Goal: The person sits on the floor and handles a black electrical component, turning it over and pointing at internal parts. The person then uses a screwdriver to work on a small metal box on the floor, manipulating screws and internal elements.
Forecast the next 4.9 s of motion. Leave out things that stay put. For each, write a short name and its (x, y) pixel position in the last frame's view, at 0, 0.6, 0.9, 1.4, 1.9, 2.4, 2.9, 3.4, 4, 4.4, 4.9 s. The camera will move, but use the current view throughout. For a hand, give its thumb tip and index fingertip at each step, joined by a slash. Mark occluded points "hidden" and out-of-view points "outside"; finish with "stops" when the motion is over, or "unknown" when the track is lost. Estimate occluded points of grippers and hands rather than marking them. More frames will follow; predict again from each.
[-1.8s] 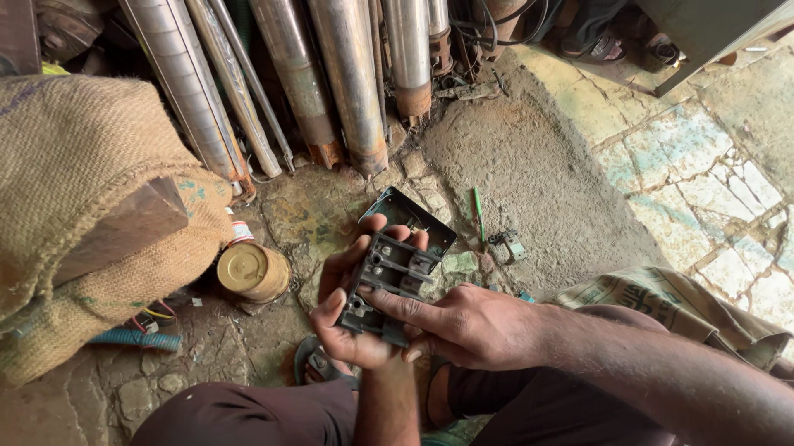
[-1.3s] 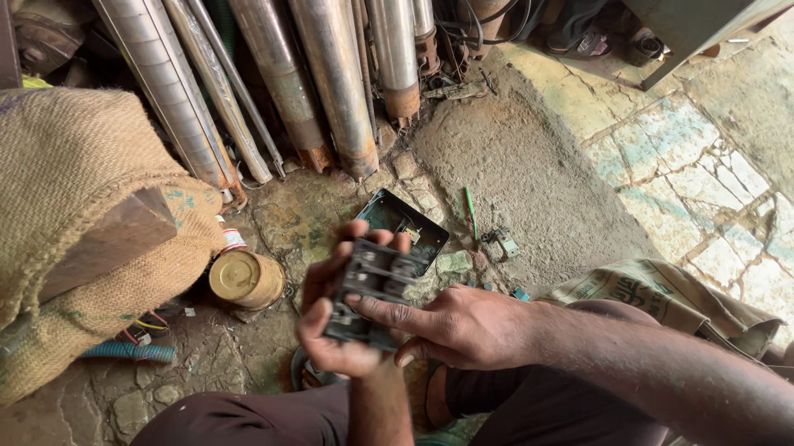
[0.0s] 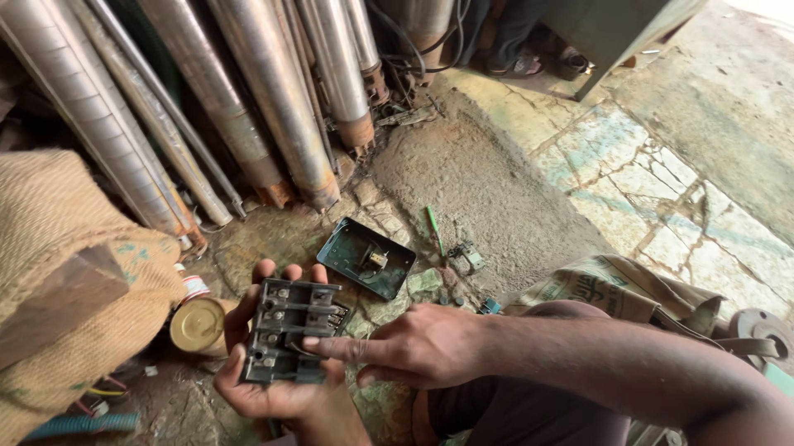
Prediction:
black electrical terminal block: (293, 332) (313, 329) (308, 326) (324, 325) (321, 331) (320, 330) (331, 329) (320, 329) (322, 326) stops
left hand: (232, 351)/(255, 294) (254, 342)/(283, 290) (251, 340)/(276, 291) (272, 336)/(299, 286) (270, 349)/(293, 296) (269, 348)/(291, 294) (274, 347)/(298, 293) (271, 348)/(294, 296) (274, 341)/(296, 291) (276, 340)/(297, 288) (278, 337)/(299, 281)
right hand: (370, 391)/(321, 342) (370, 392)/(318, 334) (370, 383)/(318, 335) (372, 382)/(320, 327) (369, 393)/(317, 332) (370, 394)/(317, 332) (368, 397)/(317, 330) (371, 396)/(318, 331) (371, 393)/(320, 327) stops

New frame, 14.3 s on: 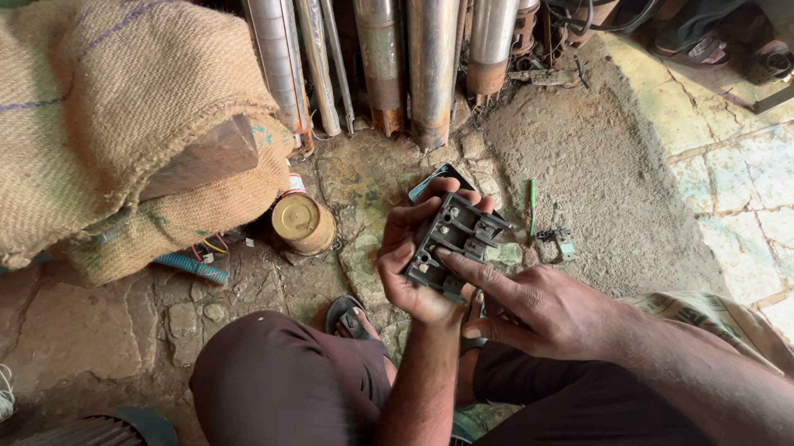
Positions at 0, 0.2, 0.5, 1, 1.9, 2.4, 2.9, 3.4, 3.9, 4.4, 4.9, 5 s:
black electrical terminal block: (454, 247) (453, 245) (430, 243) (442, 249) (481, 258) (479, 256) (470, 255) (474, 254) (470, 252) (453, 247) (462, 252) (464, 254)
left hand: (407, 241)/(433, 202) (404, 241)/(432, 204) (381, 237)/(407, 199) (392, 246)/(424, 209) (430, 251)/(468, 219) (428, 246)/(465, 222) (418, 245)/(454, 211) (421, 244)/(460, 214) (419, 246)/(457, 214) (405, 239)/(441, 209) (413, 243)/(449, 215) (415, 247)/(452, 219)
right hand: (477, 330)/(449, 250) (492, 319)/(461, 262) (518, 300)/(497, 244) (505, 307)/(477, 254) (500, 315)/(476, 238) (497, 298)/(477, 240) (490, 304)/(467, 236) (492, 301)/(473, 234) (496, 302)/(468, 234) (527, 300)/(508, 258) (501, 302)/(485, 256) (497, 299)/(479, 250)

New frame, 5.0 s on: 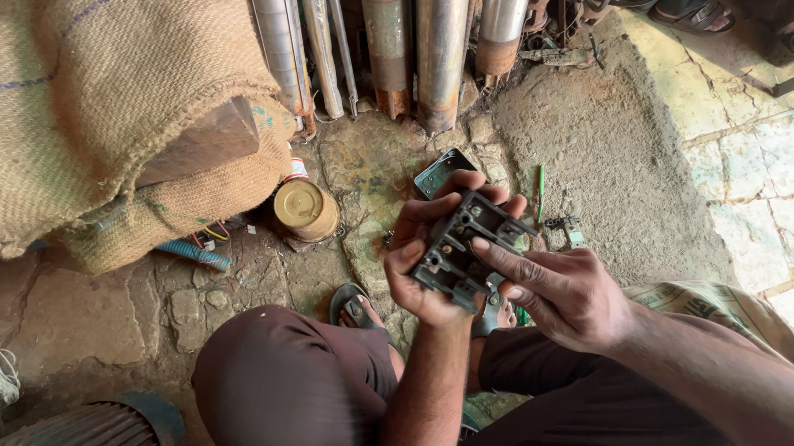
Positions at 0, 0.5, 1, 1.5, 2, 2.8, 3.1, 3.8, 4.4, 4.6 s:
black electrical terminal block: (469, 249) (485, 251) (481, 248) (473, 249) (474, 248) (455, 242) (456, 242) (464, 249) (476, 254) (477, 252)
left hand: (416, 240)/(456, 212) (435, 239)/(474, 212) (425, 239)/(468, 210) (421, 237)/(462, 202) (420, 233)/(464, 202) (404, 229)/(441, 198) (402, 232)/(442, 199) (408, 238)/(450, 208) (423, 242)/(467, 212) (427, 238)/(469, 212)
right hand: (502, 295)/(484, 244) (508, 296)/(490, 231) (502, 295)/(480, 230) (493, 298)/(469, 229) (497, 289)/(476, 222) (526, 278)/(507, 242) (536, 270)/(520, 236) (523, 275)/(497, 222) (516, 300)/(497, 217) (509, 288)/(499, 211)

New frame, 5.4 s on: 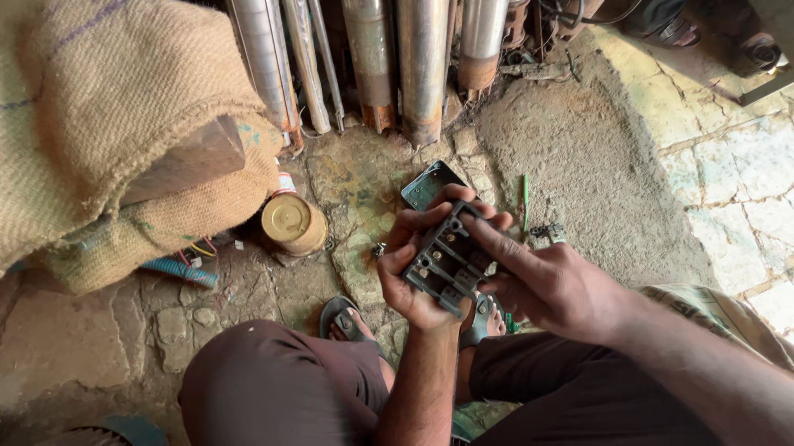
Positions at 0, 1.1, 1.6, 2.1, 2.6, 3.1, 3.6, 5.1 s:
black electrical terminal block: (453, 258) (456, 259) (452, 251) (459, 247) (444, 249) (452, 248) (462, 253) (469, 252)
left hand: (409, 244)/(450, 219) (409, 245)/(446, 214) (407, 243)/(445, 211) (410, 243)/(449, 217) (402, 238)/(436, 210) (405, 238)/(434, 207) (413, 244)/(448, 212) (419, 243)/(456, 210)
right hand: (491, 285)/(475, 219) (501, 277)/(480, 219) (493, 276)/(475, 214) (496, 278)/(480, 218) (525, 282)/(506, 237) (498, 313)/(473, 274) (482, 312)/(458, 258) (489, 316)/(460, 252)

